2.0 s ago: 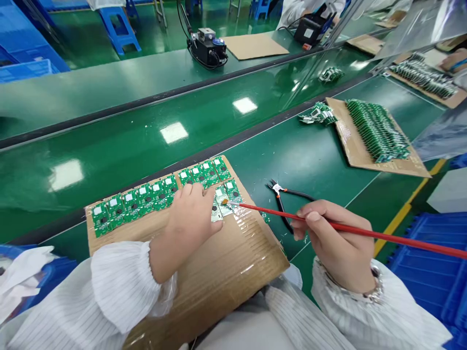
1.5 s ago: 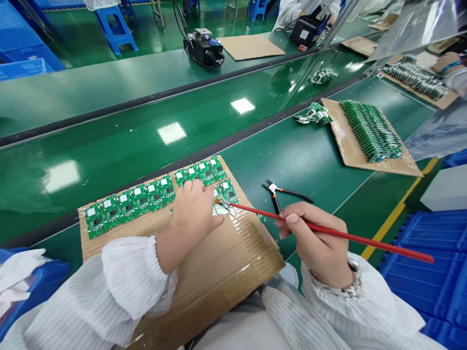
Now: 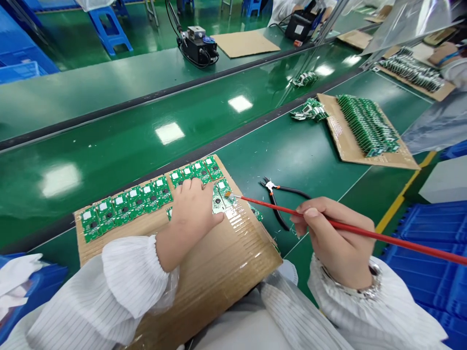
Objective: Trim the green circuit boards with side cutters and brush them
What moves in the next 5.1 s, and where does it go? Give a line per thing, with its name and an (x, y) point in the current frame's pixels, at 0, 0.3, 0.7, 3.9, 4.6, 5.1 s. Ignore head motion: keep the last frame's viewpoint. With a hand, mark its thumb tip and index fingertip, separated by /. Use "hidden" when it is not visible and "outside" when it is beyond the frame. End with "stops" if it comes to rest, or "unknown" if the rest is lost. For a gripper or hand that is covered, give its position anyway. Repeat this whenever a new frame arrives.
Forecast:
long red-handled brush: (347, 227) (338, 223) (346, 231) hidden hidden hidden
left hand: (220, 210)/(211, 188) (227, 205)/(217, 190) (225, 202)/(219, 186) unknown
right hand: (305, 209)/(300, 221) (295, 204)/(291, 217) (298, 211)/(296, 225) unknown

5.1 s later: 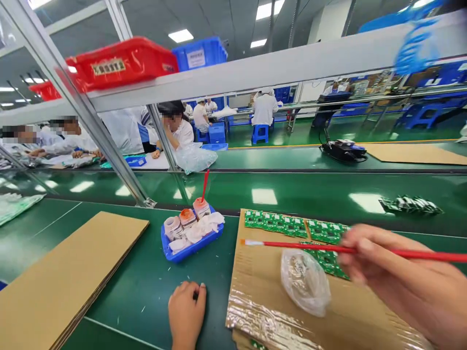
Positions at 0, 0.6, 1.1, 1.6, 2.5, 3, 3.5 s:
long red-handled brush: hidden (202, 204) (198, 199) (207, 196) (206, 191) (190, 209) (191, 222)

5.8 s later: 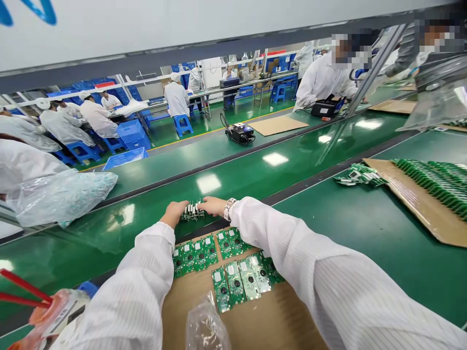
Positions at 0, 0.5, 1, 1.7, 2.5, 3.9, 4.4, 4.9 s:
stack of green circuit boards: (193, 211) (190, 212) (183, 212) hidden hidden hidden hidden hidden
left hand: (188, 202)/(184, 203) (189, 208)/(182, 205) (184, 207)/(176, 202) outside unknown
right hand: (197, 207)/(200, 206) (201, 202)/(204, 202) (223, 198)/(224, 201) (244, 238)/(213, 290) unknown

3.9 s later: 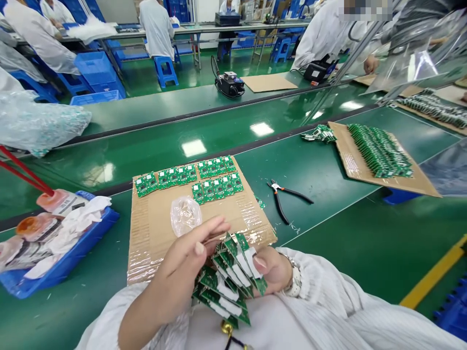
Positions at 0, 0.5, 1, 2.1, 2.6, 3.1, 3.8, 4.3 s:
stack of green circuit boards: (230, 278) (224, 289) (225, 283) (112, 274) (79, 302) (98, 297) (122, 283) (113, 287)
left hand: (201, 237)/(221, 219) (184, 255)/(200, 224) (199, 274)/(197, 218) (123, 275)/(118, 247) (88, 296)/(93, 265) (118, 314)/(101, 269) (124, 285)/(113, 271) (117, 297)/(91, 273)
right hand: (257, 264)/(211, 263) (281, 285)/(194, 285) (258, 272)/(198, 270) (124, 317)/(104, 245) outside/(72, 273) (89, 308)/(95, 266) (80, 278)/(93, 268) (89, 281)/(95, 271)

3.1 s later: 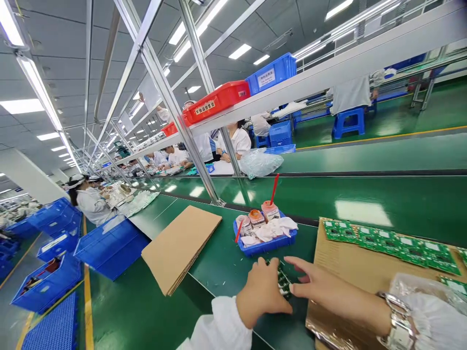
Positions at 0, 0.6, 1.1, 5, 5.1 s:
stack of green circuit boards: (282, 283) (288, 292) (280, 286) (411, 300) (410, 296)
left hand: (293, 315)/(281, 264) (290, 295)/(281, 274) (280, 298)/(269, 260) (445, 324)/(370, 248) (444, 321)/(374, 248)
right hand: (291, 287)/(282, 258) (267, 257)/(270, 257) (270, 264)/(271, 260) outside outside

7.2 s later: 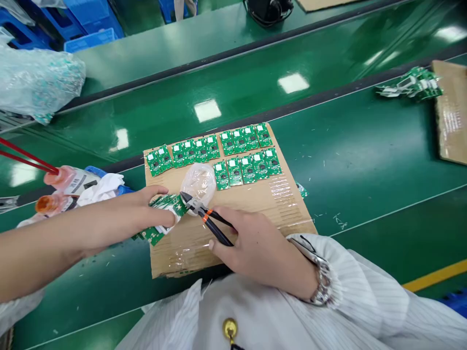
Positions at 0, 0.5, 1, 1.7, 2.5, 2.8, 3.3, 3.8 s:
stack of green circuit boards: hidden (162, 220) (155, 259) (165, 258) (166, 262) (170, 262) (177, 258) (178, 248)
black and orange side cutters: (207, 215) (213, 213) (224, 239) (214, 238) (213, 239) (212, 237) (212, 230) (216, 223)
right hand: (216, 241)/(210, 222) (217, 241)/(210, 219) (241, 247)/(222, 209) (241, 233)/(218, 207) (241, 231)/(221, 215) (233, 233)/(217, 211) (235, 226)/(220, 207) (236, 233)/(225, 217)

